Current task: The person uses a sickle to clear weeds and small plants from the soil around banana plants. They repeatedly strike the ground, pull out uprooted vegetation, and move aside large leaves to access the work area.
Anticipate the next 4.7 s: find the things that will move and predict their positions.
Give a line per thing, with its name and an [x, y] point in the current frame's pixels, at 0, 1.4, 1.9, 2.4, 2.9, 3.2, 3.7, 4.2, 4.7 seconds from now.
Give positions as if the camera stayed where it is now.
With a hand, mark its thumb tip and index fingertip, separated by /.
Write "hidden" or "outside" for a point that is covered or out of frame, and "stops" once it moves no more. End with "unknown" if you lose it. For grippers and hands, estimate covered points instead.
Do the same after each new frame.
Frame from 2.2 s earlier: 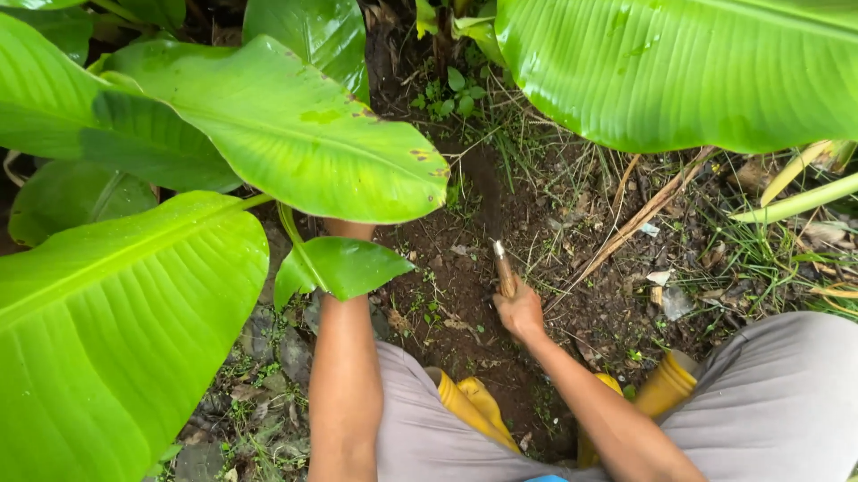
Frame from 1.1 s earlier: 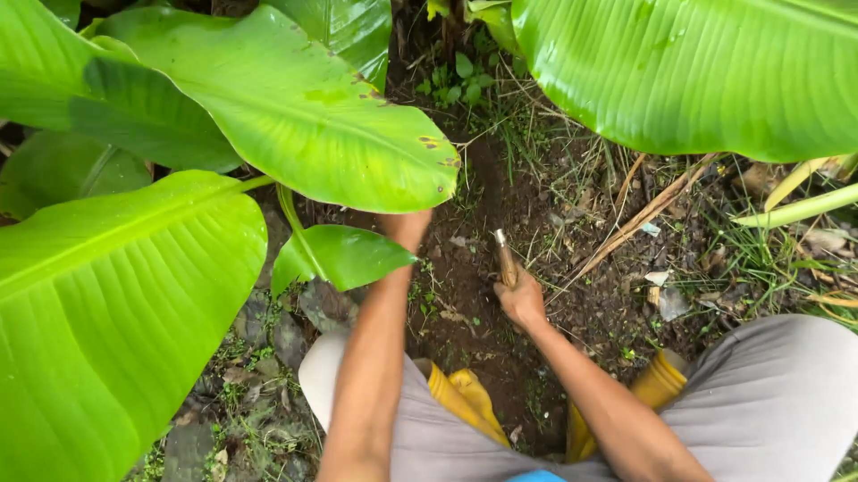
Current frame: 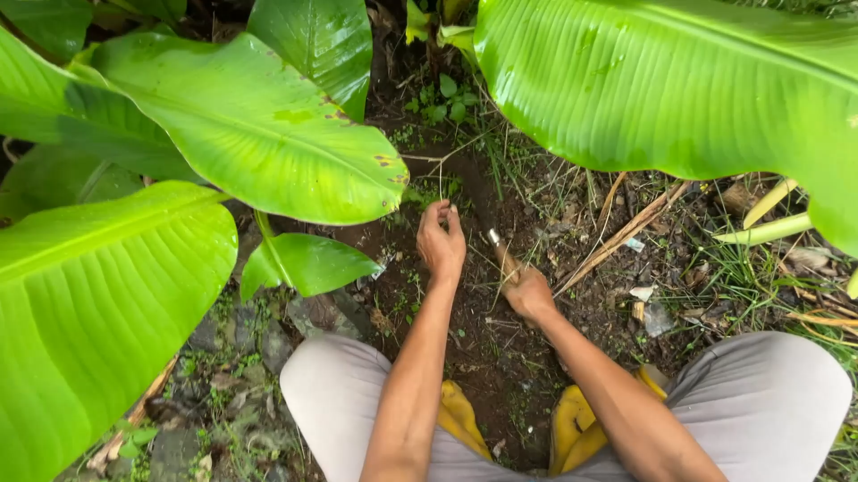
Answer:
sickle with wooden handle: [489, 228] [543, 236] [539, 245] [533, 263] [551, 301] [557, 294] [581, 299] [570, 296] [554, 307]
bunch of small green weeds: [436, 191] [436, 191] [468, 185] [476, 220] [485, 285] [489, 249] [500, 264] [548, 316] [514, 296]
left hand: [450, 206]/[446, 200] [472, 209]/[444, 179] [468, 199]/[452, 169] [482, 235]/[473, 235] [489, 283]/[472, 280] [489, 254]/[459, 219] [490, 258]/[483, 246] [521, 289]/[532, 279] [497, 288]/[496, 270]
right hand: [496, 287]/[507, 265] [520, 293]/[525, 290] [517, 305]/[520, 301] [513, 323]/[515, 322] [523, 363]/[525, 364] [528, 360]/[530, 359] [537, 361]/[541, 356] [527, 358]/[533, 353] [520, 365]/[525, 362]

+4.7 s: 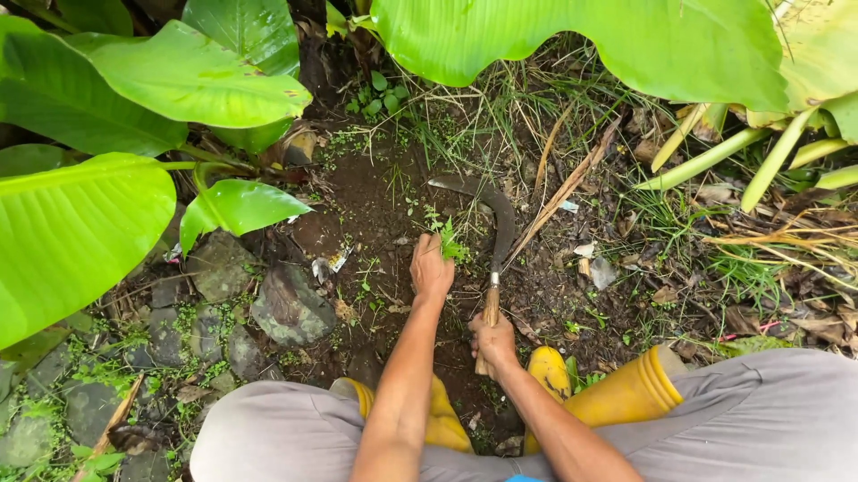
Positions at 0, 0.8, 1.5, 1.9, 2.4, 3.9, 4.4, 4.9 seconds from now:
sickle with wooden handle: [497, 262] [505, 249] [504, 216] [500, 213] [486, 218] [521, 255] [519, 258] [542, 266]
bunch of small green weeds: [449, 242] [453, 242] [449, 242] [445, 239] [437, 250] [419, 181] [455, 215] [452, 221]
left hand: [446, 257]/[443, 241] [453, 258]/[443, 239] [453, 259]/[441, 241] [449, 262]/[433, 242] [443, 261]/[426, 242] [426, 190]/[385, 167] [451, 220]/[444, 205] [444, 232]/[444, 216]
right hand: [474, 321]/[478, 319] [484, 308]/[486, 306] [480, 273]/[489, 262] [479, 277]/[490, 267] [468, 268]/[475, 259] [497, 313]/[499, 308] [489, 316]/[494, 312] [499, 317]/[504, 317]

